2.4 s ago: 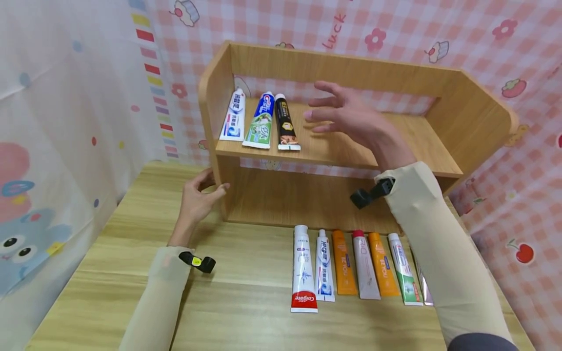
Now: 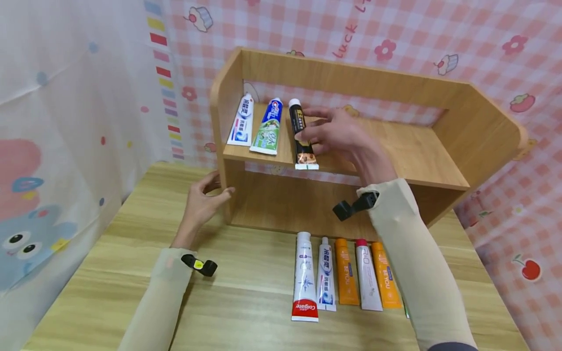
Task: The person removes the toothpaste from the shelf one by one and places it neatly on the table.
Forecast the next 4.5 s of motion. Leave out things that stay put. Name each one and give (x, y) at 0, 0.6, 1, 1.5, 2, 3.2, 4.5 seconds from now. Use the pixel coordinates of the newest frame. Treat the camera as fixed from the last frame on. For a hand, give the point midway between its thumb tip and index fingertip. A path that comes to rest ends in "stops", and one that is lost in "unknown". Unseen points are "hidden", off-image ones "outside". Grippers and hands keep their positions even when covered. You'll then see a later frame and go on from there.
black toothpaste tube: (301, 135) (301, 141) (299, 153) (289, 175) (276, 199) (248, 247) (225, 264)
right hand: (297, 126) (299, 131) (297, 142) (290, 164) (277, 187) (247, 233) (226, 247)

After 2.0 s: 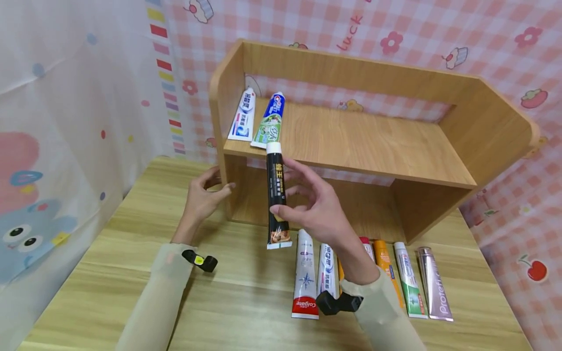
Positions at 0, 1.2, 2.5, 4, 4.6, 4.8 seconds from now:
black toothpaste tube: (277, 196) (249, 244) (226, 260) stops
right hand: (279, 183) (248, 229) (227, 244) (242, 234) (257, 214) (263, 208)

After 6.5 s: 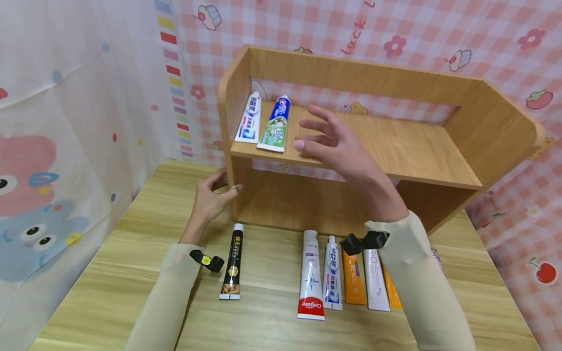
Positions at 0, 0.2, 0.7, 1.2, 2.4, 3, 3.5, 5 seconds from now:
blue and green Crest toothpaste tube: (278, 124) (278, 124) (278, 124) (277, 124) (283, 125) (286, 124) (284, 126) (281, 174)
right hand: (300, 126) (296, 121) (290, 114) (284, 112) (279, 125) (283, 120) (283, 120) (282, 168)

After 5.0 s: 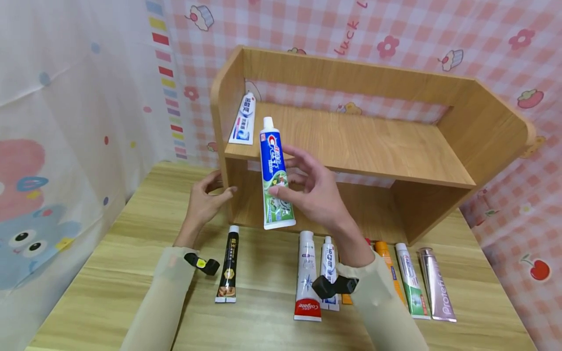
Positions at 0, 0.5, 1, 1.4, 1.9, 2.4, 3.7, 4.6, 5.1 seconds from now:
blue and green Crest toothpaste tube: (275, 175) (269, 209) (264, 231) (260, 242) (256, 256) (251, 267) stops
right hand: (277, 169) (269, 200) (264, 221) (259, 230) (255, 243) (251, 254) (251, 248) (264, 216) (275, 195)

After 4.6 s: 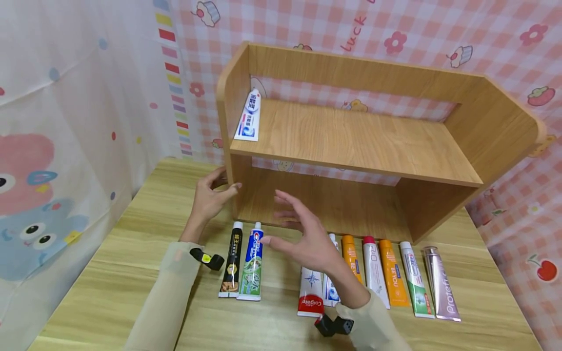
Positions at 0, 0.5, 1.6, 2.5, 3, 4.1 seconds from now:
right hand: (269, 213) (281, 192) (288, 124) (278, 106) (271, 103) (256, 107)

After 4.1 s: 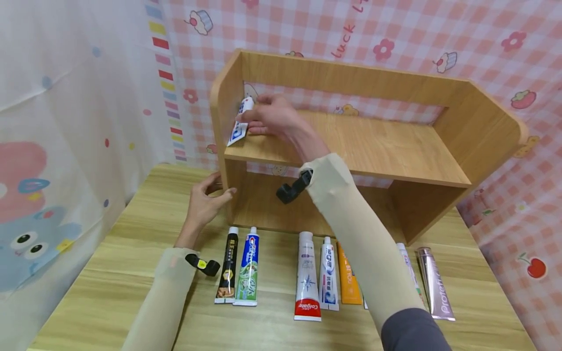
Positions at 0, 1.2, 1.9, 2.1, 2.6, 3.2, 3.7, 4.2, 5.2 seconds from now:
white toothpaste tube with blue lettering: (241, 122) (243, 115) (246, 117) (245, 120) (244, 131) (254, 147) (260, 181) (264, 200) (270, 227)
right hand: (249, 112) (249, 113) (253, 114) (253, 117) (250, 128) (261, 144) (266, 175) (270, 194) (273, 217)

